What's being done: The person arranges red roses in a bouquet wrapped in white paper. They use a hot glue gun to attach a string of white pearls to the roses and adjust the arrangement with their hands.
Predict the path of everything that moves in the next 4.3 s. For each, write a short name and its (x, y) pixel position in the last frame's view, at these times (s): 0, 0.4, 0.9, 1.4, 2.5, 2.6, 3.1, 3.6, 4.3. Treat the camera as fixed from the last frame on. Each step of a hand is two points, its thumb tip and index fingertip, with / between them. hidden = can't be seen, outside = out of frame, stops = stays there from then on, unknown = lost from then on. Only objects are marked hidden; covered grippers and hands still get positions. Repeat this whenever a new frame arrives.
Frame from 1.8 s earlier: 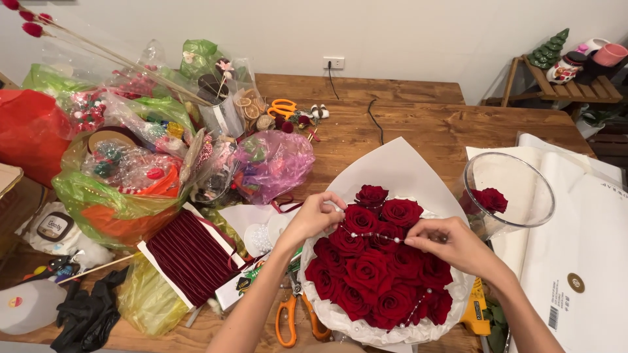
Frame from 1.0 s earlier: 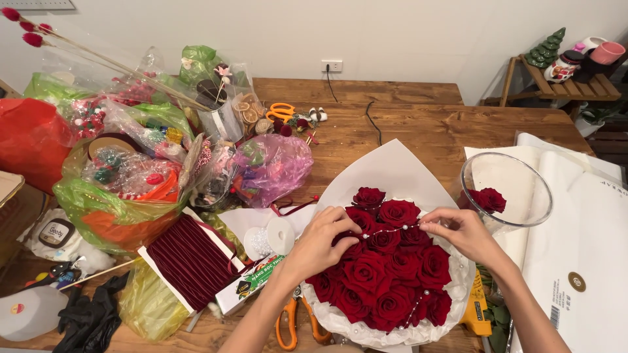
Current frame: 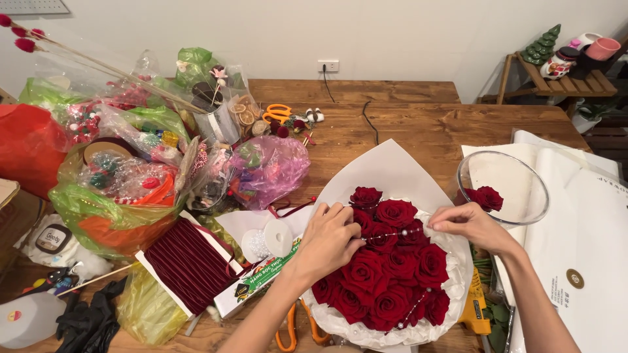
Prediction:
string of white pearls: (389, 234) (390, 233) (389, 233) (387, 232) (378, 251) stops
left hand: (361, 243)/(354, 239) (368, 223)/(372, 221) (375, 197)/(379, 199) (380, 190)/(382, 188) (355, 206)/(361, 201) (350, 209)/(357, 206) (355, 216)/(354, 214) (362, 227)/(363, 219) (363, 225)/(358, 218)
right hand: (431, 226)/(424, 224) (421, 215)/(415, 216) (419, 215)/(416, 216) (420, 215)/(415, 215) (381, 202)/(374, 195) (382, 204)/(375, 200) stops

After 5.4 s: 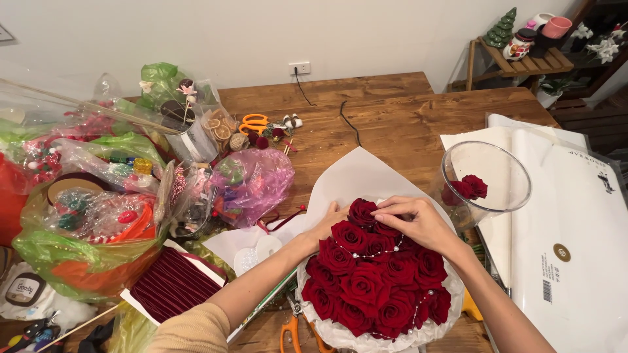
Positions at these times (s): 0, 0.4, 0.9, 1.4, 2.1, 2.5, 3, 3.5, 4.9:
string of white pearls: (377, 255) (376, 254) (376, 251) (375, 251) (373, 241) (372, 243) (373, 243) (392, 239) (402, 235)
left hand: (364, 236)/(368, 228) (361, 231)/(367, 221) (330, 222)/(331, 219) (366, 205)/(367, 192) (344, 201)/(346, 196) (339, 217)/(344, 213) (334, 223)/(336, 213) (377, 245)/(377, 239) (392, 256)/(402, 253)
right hand: (378, 217)/(370, 215) (378, 218)/(370, 215) (382, 210)/(371, 206) (388, 213)/(378, 204) (381, 202)/(378, 211) (381, 215)/(380, 219) (382, 206)/(374, 207) (409, 226)/(402, 215) (414, 229)/(409, 226)

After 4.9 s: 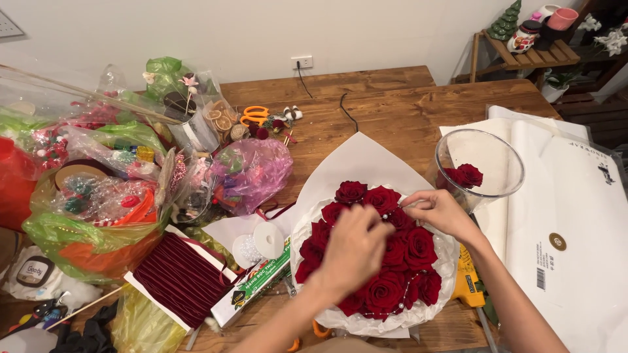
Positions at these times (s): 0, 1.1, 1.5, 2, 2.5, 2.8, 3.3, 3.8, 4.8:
string of white pearls: (394, 218) (405, 233) (376, 249) (367, 249) (368, 250) (367, 249) (366, 250) (337, 252) (375, 219)
left hand: (383, 235)/(392, 232) (439, 317)/(440, 308) (332, 289)/(335, 280) (301, 264)/(301, 263) (313, 237)/(313, 235) (315, 231)/(315, 228) (311, 236)/(313, 231) (315, 232)/(313, 228) (299, 273)/(306, 265)
right hand: (407, 214)/(403, 210) (408, 211)/(404, 216) (411, 214)/(403, 214) (415, 217)/(407, 211) (414, 217)/(407, 212) (408, 214)/(404, 209) (411, 205)/(408, 197) (339, 257)/(341, 250) (320, 264)/(313, 249)

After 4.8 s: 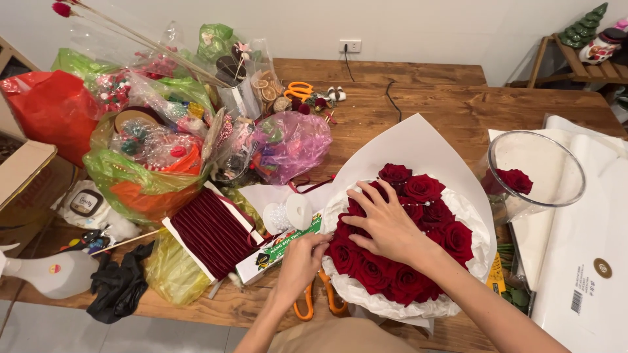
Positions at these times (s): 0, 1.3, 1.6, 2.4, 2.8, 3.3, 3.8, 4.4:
string of white pearls: (412, 204) (403, 208) (396, 237) (393, 235) (394, 236) stops
left hand: (326, 244)/(333, 238) (356, 278)/(355, 275) (347, 278)/(354, 279) (320, 222)/(323, 221) (325, 229)/(333, 229) (328, 233)/(336, 224) (330, 232)/(338, 223) (434, 285)/(446, 284)
right hand: (350, 237)/(345, 222) (374, 248)/(366, 247) (367, 306)/(359, 286) (367, 289)/(363, 307) (401, 283)/(392, 295) (477, 286)/(468, 291) (484, 268)/(483, 277) (477, 253)/(473, 256)

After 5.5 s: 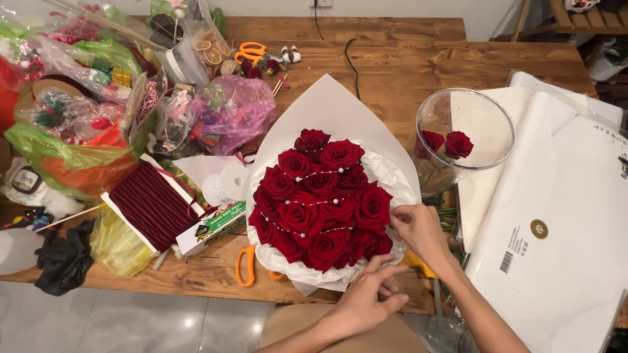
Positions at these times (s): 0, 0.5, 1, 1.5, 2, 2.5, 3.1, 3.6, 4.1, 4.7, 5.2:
left hand: (405, 299)/(408, 269) (413, 286)/(421, 276) (385, 285)/(387, 283) (364, 279)/(372, 272) (360, 286)/(362, 285) (358, 276)/(359, 270) (301, 291)/(295, 292) (277, 265)/(274, 264) (275, 261)/(271, 262) stops
right hand: (393, 218)/(385, 223) (393, 220)/(385, 223) (391, 225)/(388, 226) (388, 231)/(387, 234) (389, 230)/(385, 233) (390, 231)/(387, 236) (390, 230)/(385, 229) (387, 232)/(391, 223) (333, 264)/(336, 252) (377, 230)/(381, 218) (377, 226)/(369, 220)

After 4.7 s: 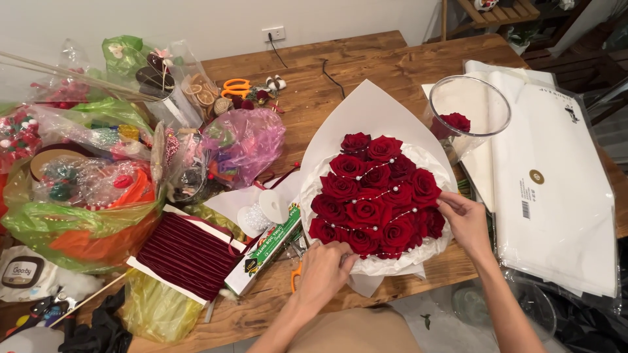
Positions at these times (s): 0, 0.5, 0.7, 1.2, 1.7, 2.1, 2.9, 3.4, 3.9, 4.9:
left hand: (357, 257)/(352, 262) (358, 257)/(352, 259) (357, 255)/(352, 259) (353, 254)/(345, 260) (396, 226)/(395, 228) (441, 209)/(455, 193) (445, 204)/(447, 196) (450, 189)/(445, 185) (470, 195)/(471, 193) (320, 250)/(316, 247)
right hand: (437, 203)/(435, 193) (437, 199)/(427, 197) (444, 195)/(435, 192) (439, 205)/(434, 202) (439, 207)/(432, 196) (445, 203)/(438, 196) (448, 198)/(439, 195) (442, 201)/(436, 202) (461, 199)/(451, 199) (456, 202)/(459, 205)

